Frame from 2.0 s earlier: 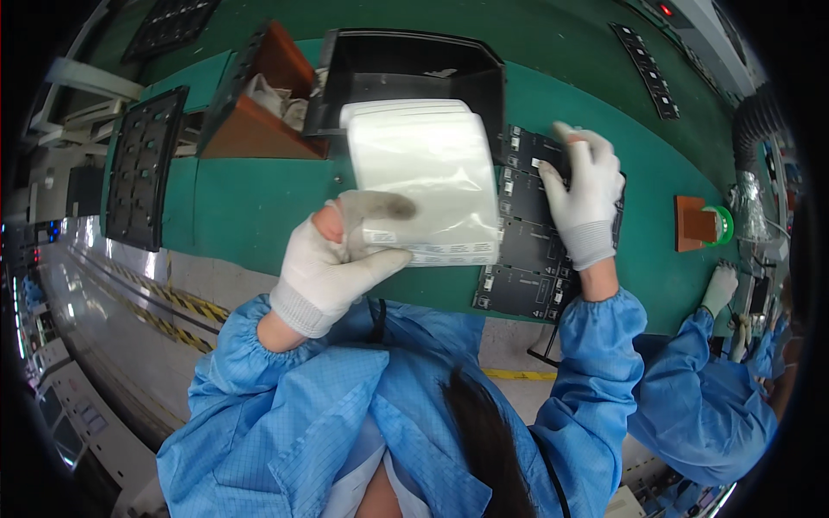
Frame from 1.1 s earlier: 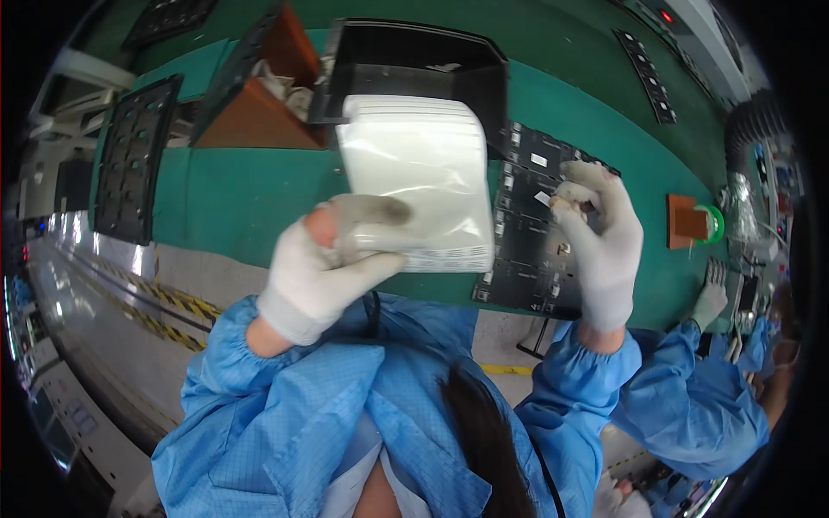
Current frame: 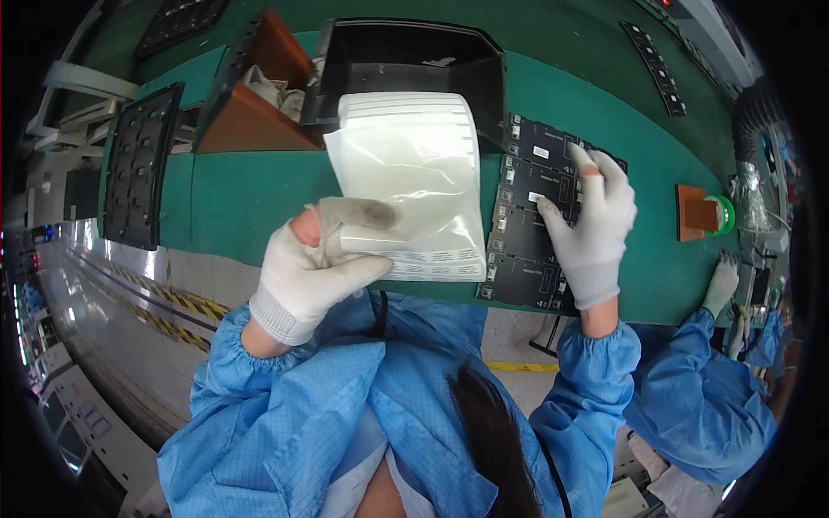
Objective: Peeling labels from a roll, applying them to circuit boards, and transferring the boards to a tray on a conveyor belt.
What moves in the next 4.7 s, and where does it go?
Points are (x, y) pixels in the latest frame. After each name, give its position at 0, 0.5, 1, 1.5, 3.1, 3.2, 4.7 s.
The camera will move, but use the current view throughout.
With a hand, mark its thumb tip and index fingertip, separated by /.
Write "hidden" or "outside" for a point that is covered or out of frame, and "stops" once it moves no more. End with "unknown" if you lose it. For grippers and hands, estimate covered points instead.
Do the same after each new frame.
white label backing strip: (412, 184) (393, 183) (393, 180) (388, 189) (397, 188) (399, 189) (395, 198)
left hand: (381, 266)/(381, 213) (393, 281)/(402, 235) (393, 277)/(399, 240) (382, 276)/(382, 233) (400, 292)/(403, 248) (399, 293)/(404, 249) (381, 289)/(380, 246)
right hand: (554, 204)/(570, 156) (472, 281)/(479, 236) (480, 266)/(483, 230) (555, 252)/(563, 222) (461, 282)/(460, 247) (459, 281)/(456, 247) (522, 293)/(533, 282)

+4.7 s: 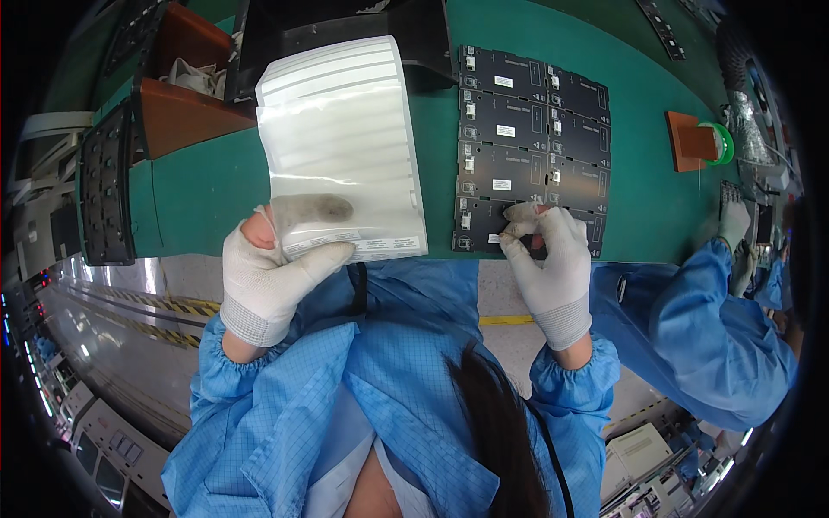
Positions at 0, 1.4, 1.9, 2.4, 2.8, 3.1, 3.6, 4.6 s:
white label backing strip: (342, 153) (349, 136) (348, 130) (349, 129) (339, 132) (353, 126) (359, 107) (354, 138)
small white label: hidden (610, 114) (573, 103) (571, 103) (564, 100) (585, 106) stops
left hand: (343, 255)/(335, 208) (338, 238)/(327, 185) (343, 232)/(329, 182) (343, 232)/(334, 182) (342, 236)/(330, 180) (351, 221)/(334, 158) (386, 227)/(379, 177) (349, 232)/(339, 180)
right hand: (510, 240)/(520, 226) (626, 117)/(629, 94) (591, 104)/(588, 82) (588, 102)/(588, 83) (582, 103)/(587, 84) (604, 105)/(628, 71) (412, 214)/(394, 179) (596, 151)/(593, 129)

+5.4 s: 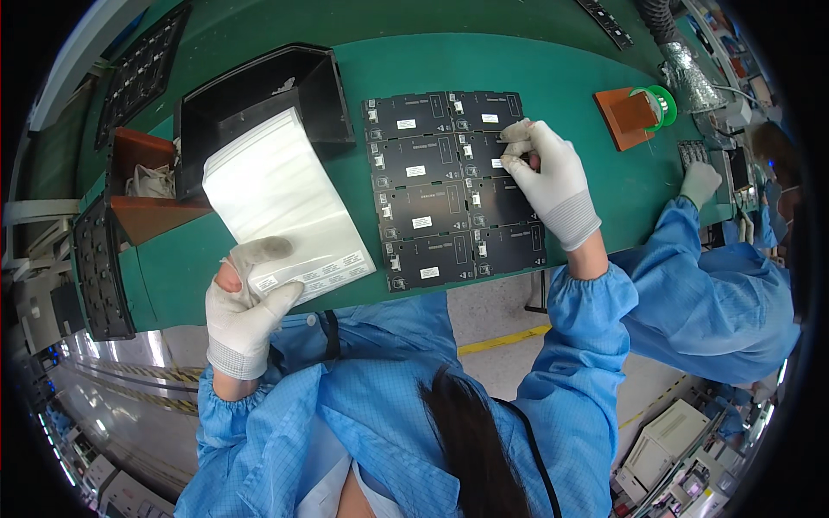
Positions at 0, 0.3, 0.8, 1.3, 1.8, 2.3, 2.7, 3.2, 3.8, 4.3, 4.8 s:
white label backing strip: (282, 210) (292, 194) (279, 187) (288, 211) (282, 214) (283, 212) (279, 214) stops
small white label: hidden hidden hidden (512, 196) (507, 211) (505, 210) (500, 207) (503, 208) stops
left hand: (294, 290)/(276, 246) (310, 287)/(300, 246) (322, 288)/(312, 246) (294, 304)/(286, 260) (284, 312)/(276, 268) (289, 309)/(278, 265) (287, 308)/(271, 257) (301, 307)/(286, 266) (305, 305)/(291, 270) (286, 306)/(267, 268) (286, 304)/(268, 267)
right hand: (510, 162)/(508, 134) (504, 174)/(512, 128) (321, 283)/(287, 259) (531, 196)/(529, 175) (524, 209)/(520, 185) (522, 207)/(521, 184) (521, 206)/(517, 183) (400, 274)/(379, 248) (386, 282)/(365, 259) (527, 261)/(533, 254) (522, 255)/(534, 249)

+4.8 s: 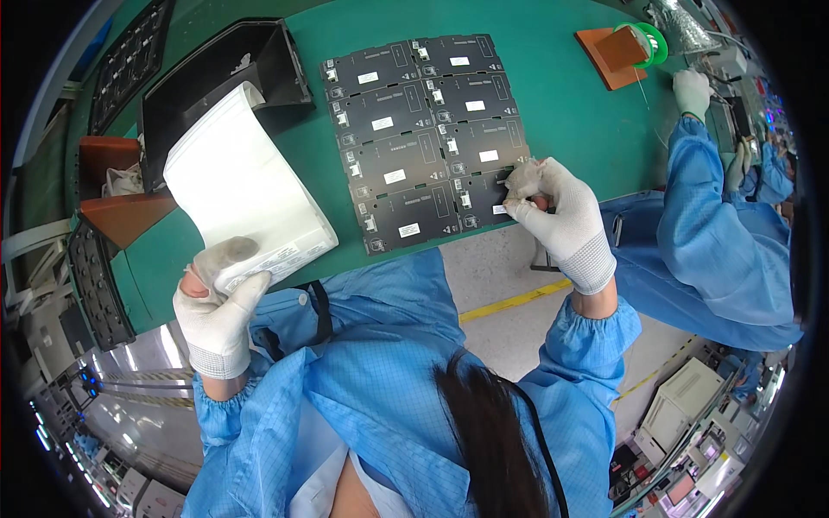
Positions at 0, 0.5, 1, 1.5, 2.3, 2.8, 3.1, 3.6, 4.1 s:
white label backing strip: (246, 192) (247, 190) (249, 206) (270, 206) stops
black four-board circuit strip: (389, 140) (389, 140) (389, 140) (389, 140) (351, 169) (321, 194) (323, 188) (337, 174) outside
black four-board circuit strip: (481, 124) (481, 124) (481, 124) (486, 122) hidden outside outside outside outside
small white label: (382, 123) (382, 123) (382, 123) (382, 123) (365, 185) (334, 204) (339, 192) (372, 169) hidden
small white label: (394, 176) (394, 176) (394, 176) (394, 176) (393, 243) (369, 257) (371, 247) (380, 229) hidden
small white label: (409, 231) (409, 231) (409, 231) (409, 231) (410, 290) (392, 303) (393, 293) (383, 275) hidden
left hand: (260, 282)/(239, 246) (260, 283)/(240, 248) (242, 392)/(230, 332) (261, 233)/(255, 157) (214, 111)/(269, 92) (204, 149)/(226, 129) (214, 140)/(233, 119) (237, 104)/(263, 101) (75, 326)/(76, 316)
right hand: (514, 205)/(526, 199) (515, 208)/(523, 196) (558, 112)/(558, 87) (458, 63)/(447, 31) unknown

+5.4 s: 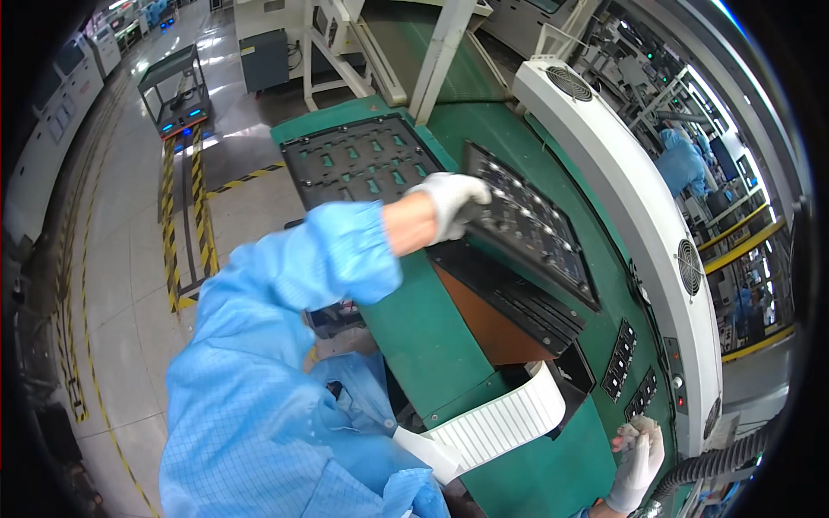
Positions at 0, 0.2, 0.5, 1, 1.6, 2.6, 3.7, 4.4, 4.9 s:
black carrier tray: (363, 162) (363, 162) (363, 162) (363, 162) (363, 162) (363, 162) (363, 162) (363, 162) (330, 264)
black carrier tray: (528, 220) (433, 192) (374, 168) (367, 173) (367, 173) (367, 173) (367, 173) (360, 179) (311, 215)
black eight-board circuit panel: (531, 215) (434, 186) (374, 161) (367, 168) (367, 168) (367, 168) (367, 168) (364, 161) (299, 138)
left hand: (486, 197)/(479, 199) (372, 202)/(372, 203) (343, 194)/(344, 196) (287, 182)/(276, 186) (305, 156)/(311, 145) (355, 131)/(355, 118) (340, 104)/(328, 105) (324, 137)/(308, 141) (291, 193)/(293, 203)
right hand: (648, 429)/(636, 419) (643, 415)/(632, 403) (586, 403)/(578, 385) (405, 279)/(412, 250) (379, 214)/(400, 189) (437, 187)/(444, 184) (414, 150)/(426, 151) (417, 129)/(435, 124) (427, 95)/(436, 119)

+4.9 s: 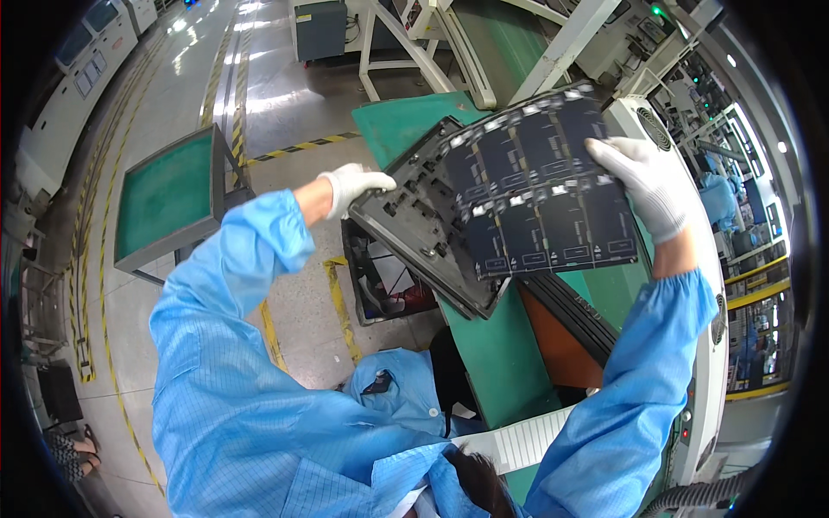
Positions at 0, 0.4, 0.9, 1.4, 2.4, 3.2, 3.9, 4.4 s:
black carrier tray: (421, 265) (310, 262) hidden hidden hidden hidden hidden hidden
black carrier tray: (427, 220) (330, 190) (157, 192) (181, 193) (219, 277) stops
black eight-board circuit panel: (541, 188) (622, 245) (619, 229) (628, 248) (661, 360) (660, 307) (615, 298) (606, 270)
left hand: (391, 184)/(384, 192) (242, 192)/(248, 193) (131, 224)/(136, 236) (157, 230)/(151, 234) (631, 254)/(627, 210) (522, 314)/(523, 304) (481, 325)/(486, 318) (474, 334)/(481, 325)
right hand: (594, 143)/(586, 163) (680, 251)/(670, 242) (659, 253)/(655, 247) (667, 272)/(671, 255) (700, 292)/(677, 290) (691, 278)/(687, 272) (664, 239)/(663, 260) (660, 235)/(653, 250)

